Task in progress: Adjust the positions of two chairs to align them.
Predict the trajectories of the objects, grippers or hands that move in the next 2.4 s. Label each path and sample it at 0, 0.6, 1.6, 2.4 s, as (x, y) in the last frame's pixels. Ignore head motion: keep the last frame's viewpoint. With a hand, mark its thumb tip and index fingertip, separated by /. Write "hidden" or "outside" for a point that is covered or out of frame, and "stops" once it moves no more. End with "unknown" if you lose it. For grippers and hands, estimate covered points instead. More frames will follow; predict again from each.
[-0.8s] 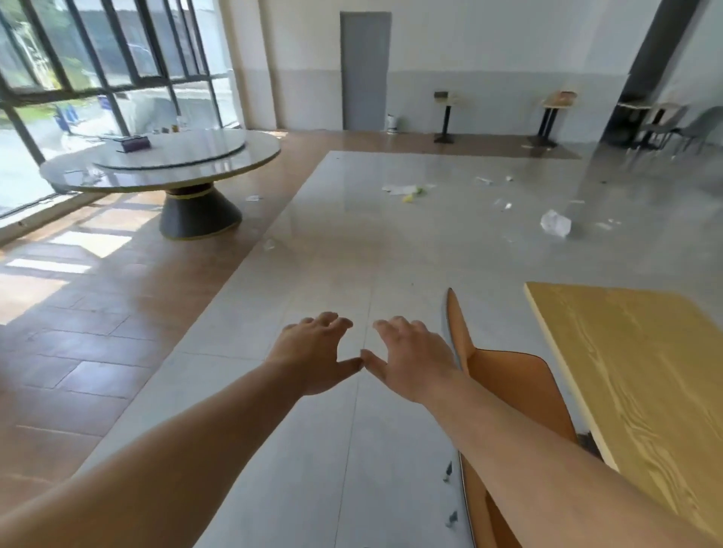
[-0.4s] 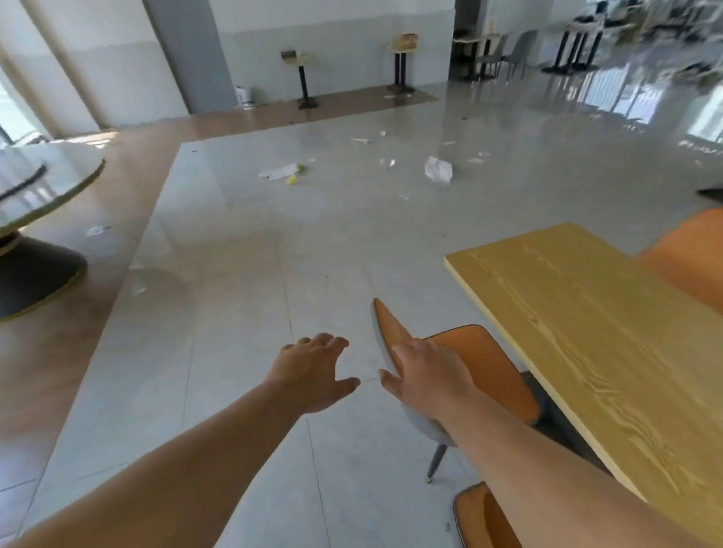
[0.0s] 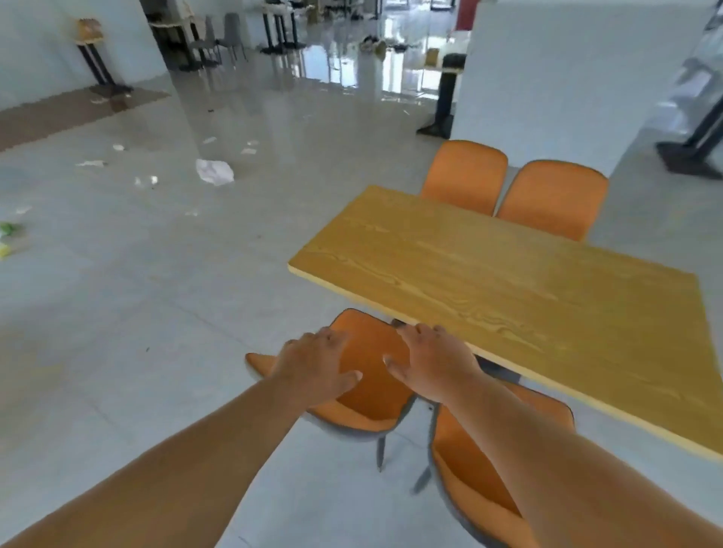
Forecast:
orange chair with grey back: (483, 469) (514, 473) (493, 479) (489, 472)
left hand: (363, 371)/(347, 333) (384, 457)/(393, 418) (358, 447)/(364, 449) (361, 436)/(366, 440)
right hand: (382, 354)/(399, 327) (438, 488)/(457, 474) (432, 506)/(427, 507) (423, 496)/(420, 498)

